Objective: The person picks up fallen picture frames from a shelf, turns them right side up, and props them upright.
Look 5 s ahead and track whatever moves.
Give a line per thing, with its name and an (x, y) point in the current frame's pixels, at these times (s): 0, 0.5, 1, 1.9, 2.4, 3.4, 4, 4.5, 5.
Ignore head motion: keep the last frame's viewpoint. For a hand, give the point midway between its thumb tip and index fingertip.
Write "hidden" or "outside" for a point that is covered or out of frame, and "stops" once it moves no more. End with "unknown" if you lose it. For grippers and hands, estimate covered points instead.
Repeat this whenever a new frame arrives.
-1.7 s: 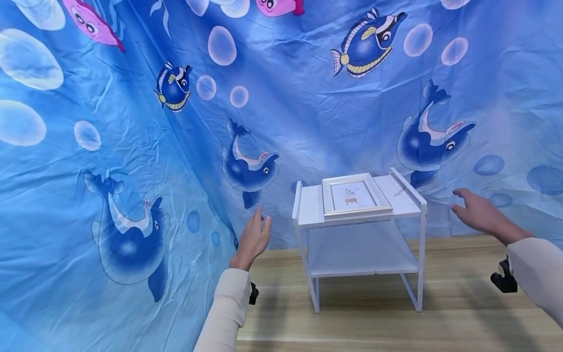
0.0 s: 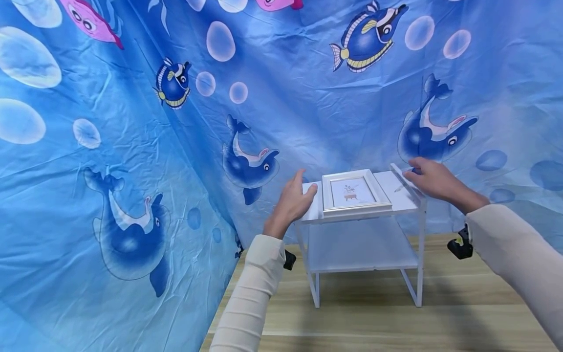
left hand: (306, 176) (313, 178) (317, 181) (323, 182) (325, 196) (325, 196) (324, 192) (322, 188) (321, 180)
right hand: (405, 166) (392, 165) (376, 174) (367, 185) (371, 181) (370, 185) (371, 184) (372, 181) (370, 175)

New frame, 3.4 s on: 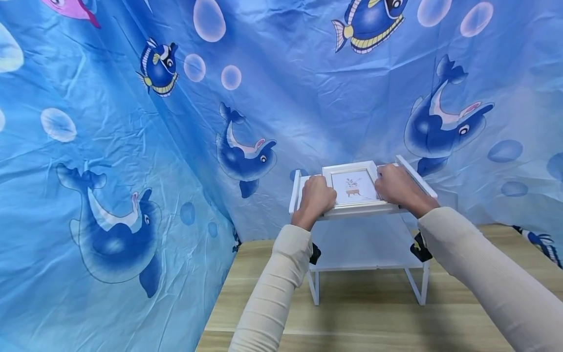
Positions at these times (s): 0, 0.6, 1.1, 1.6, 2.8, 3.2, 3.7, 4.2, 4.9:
white picture frame with plant print: (354, 187) (353, 185) (352, 182) (352, 178) (351, 172) (351, 171) stops
left hand: (325, 193) (325, 188) (323, 184) (322, 175) (319, 168) stops
right hand: (375, 181) (377, 180) (377, 177) (375, 170) (378, 159) (378, 158) (379, 157) (380, 156) (382, 153)

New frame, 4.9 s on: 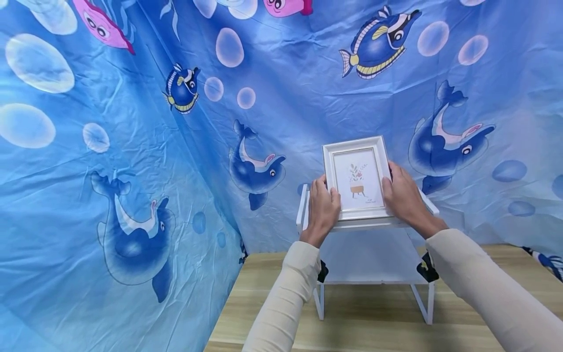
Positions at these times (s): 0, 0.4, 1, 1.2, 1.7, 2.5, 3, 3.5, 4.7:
right hand: (385, 167) (385, 168) (386, 166) (386, 165) (386, 164) (387, 165) (387, 165) (388, 166) (373, 142)

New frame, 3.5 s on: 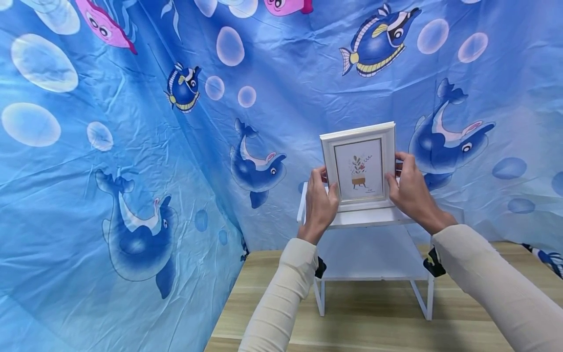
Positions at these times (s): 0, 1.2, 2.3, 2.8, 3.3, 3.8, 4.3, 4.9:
left hand: (329, 175) (328, 175) (328, 175) (329, 175) (327, 174) (322, 179) (327, 187) (330, 188)
right hand: (388, 164) (372, 140) (315, 143) (317, 144) (319, 142) (321, 143) (324, 144) (327, 144)

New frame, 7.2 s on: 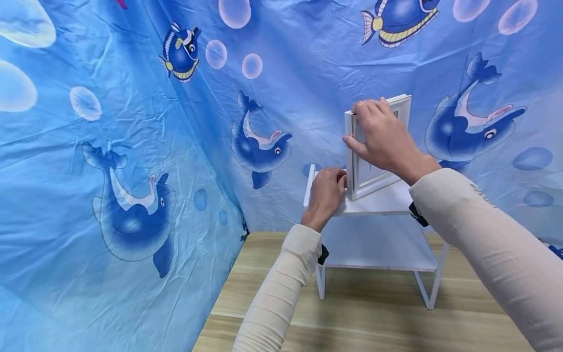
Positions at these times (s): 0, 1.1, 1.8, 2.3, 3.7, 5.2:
white picture frame with plant print: (378, 149) (374, 148) (374, 150) (374, 150) (377, 154) (379, 160)

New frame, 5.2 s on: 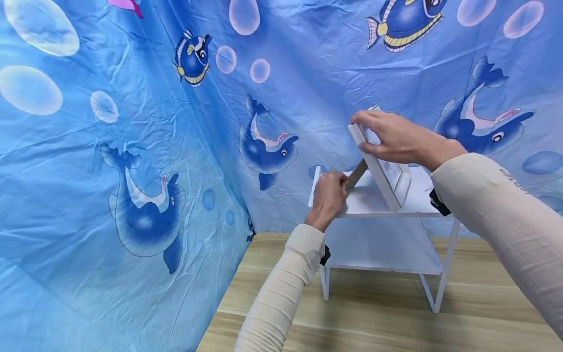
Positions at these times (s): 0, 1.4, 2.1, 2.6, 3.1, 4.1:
left hand: (345, 181) (347, 181) (341, 143) (357, 111) (362, 122) (363, 121)
right hand: (351, 134) (355, 135) (362, 115) (413, 133) (409, 164) (410, 168)

